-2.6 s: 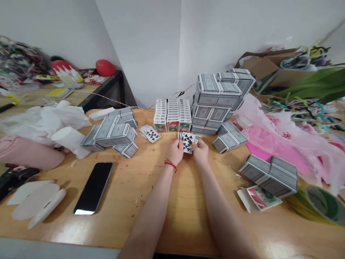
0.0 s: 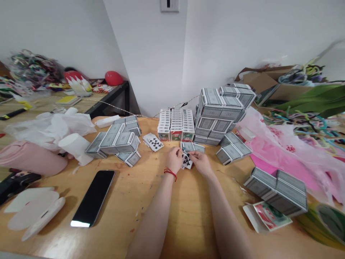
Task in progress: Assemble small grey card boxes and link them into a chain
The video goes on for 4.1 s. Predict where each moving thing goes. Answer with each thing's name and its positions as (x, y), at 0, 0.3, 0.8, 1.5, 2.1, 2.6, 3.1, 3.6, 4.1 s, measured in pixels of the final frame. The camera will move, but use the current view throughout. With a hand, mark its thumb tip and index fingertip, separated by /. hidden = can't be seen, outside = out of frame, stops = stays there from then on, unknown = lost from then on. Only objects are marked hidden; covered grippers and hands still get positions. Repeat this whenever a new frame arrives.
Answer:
right hand: (189, 156)/(187, 155) (192, 155)/(190, 154) (195, 155)/(190, 152) stops

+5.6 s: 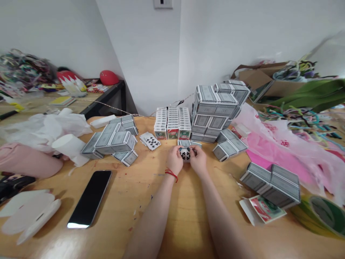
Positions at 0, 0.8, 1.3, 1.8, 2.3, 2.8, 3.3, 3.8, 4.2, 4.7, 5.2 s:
ten of clubs playing card: (185, 154) (186, 158) (186, 173) (186, 173) (186, 173) (187, 167) (183, 157) (178, 150) stops
jack playing card: hidden hidden (186, 155) (184, 156) (185, 154) (191, 150) (197, 146) hidden hidden hidden hidden
left hand: (178, 152)/(183, 148) (178, 153)/(184, 149) (180, 152)/(184, 151) (177, 153)/(183, 148) (186, 169)/(181, 150) (190, 176)/(184, 156) (181, 154)/(183, 155) (176, 147)/(174, 146) (175, 148)/(172, 144) (175, 147)/(174, 148) (176, 147)/(176, 149)
right hand: (191, 151)/(189, 149) (193, 151)/(189, 149) (192, 153)/(188, 152) (192, 153)/(188, 151) (192, 150)/(191, 149) (198, 146)/(198, 147) (206, 146)/(206, 146) (188, 149)/(189, 150) (186, 150)/(188, 151) (185, 150)/(185, 151) (183, 152)/(182, 153)

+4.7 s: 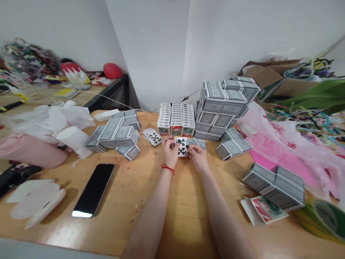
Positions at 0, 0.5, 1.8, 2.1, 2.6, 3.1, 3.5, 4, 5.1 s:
ten of clubs playing card: (181, 147) (182, 148) (189, 147) (189, 147) (188, 146) (184, 147) (188, 147) (186, 149) (181, 160)
left hand: (178, 143)/(177, 144) (179, 144)/(178, 146) (182, 148)/(186, 145) (183, 148)/(185, 145) (181, 148)/(183, 146) (181, 148)/(182, 146) (183, 148)/(184, 144) (181, 146)/(182, 146) (173, 155)/(175, 158)
right hand: (188, 147)/(188, 148) (185, 149)/(185, 150) (195, 147)/(192, 146) (195, 147)/(193, 145) (193, 148)/(192, 146) (186, 151)/(185, 147) (194, 150)/(192, 146) (191, 152)/(188, 148) (184, 160)/(184, 161)

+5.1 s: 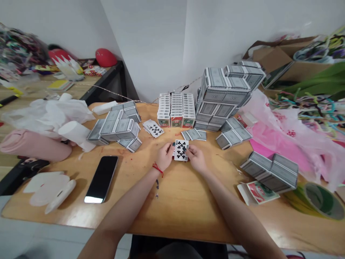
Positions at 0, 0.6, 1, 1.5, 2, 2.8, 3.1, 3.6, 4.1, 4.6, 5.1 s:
ten of clubs playing card: (181, 150) (183, 153) (182, 152) (184, 150) (185, 150) (185, 150) (186, 156) stops
left hand: (174, 147)/(176, 148) (179, 150)/(179, 153) (179, 148)/(175, 153) (179, 149)/(178, 154) (180, 149)/(177, 155) (180, 150)/(177, 157) (184, 154)/(177, 161) (180, 150)/(178, 154) (180, 150)/(179, 154) (182, 154)/(181, 156) (180, 154)/(182, 154)

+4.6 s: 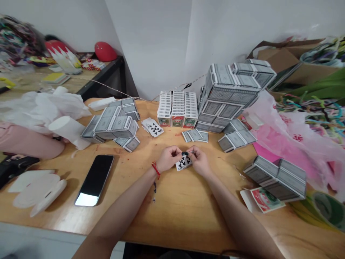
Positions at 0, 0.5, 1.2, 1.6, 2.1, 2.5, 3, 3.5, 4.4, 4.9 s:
ten of clubs playing card: (184, 161) (185, 159) (184, 157) (185, 156) (186, 164) (186, 165) (186, 165) (186, 164) (182, 159) (180, 155)
left hand: (182, 156)/(181, 158) (181, 156)/(182, 156) (180, 154)/(181, 153) (181, 151)/(179, 155) (182, 154)/(180, 159) (182, 155)/(180, 160) (183, 155)/(180, 160) (182, 155)/(181, 159) (178, 150)/(177, 155) (175, 147)/(174, 151)
right hand: (187, 153)/(187, 154) (190, 152)/(190, 153) (191, 153)/(191, 153) (189, 152)/(190, 152) (186, 154)/(185, 156) (186, 155)/(185, 156) (186, 154)/(185, 156) (186, 154)/(185, 155) (188, 157)/(182, 153) (188, 155)/(182, 149)

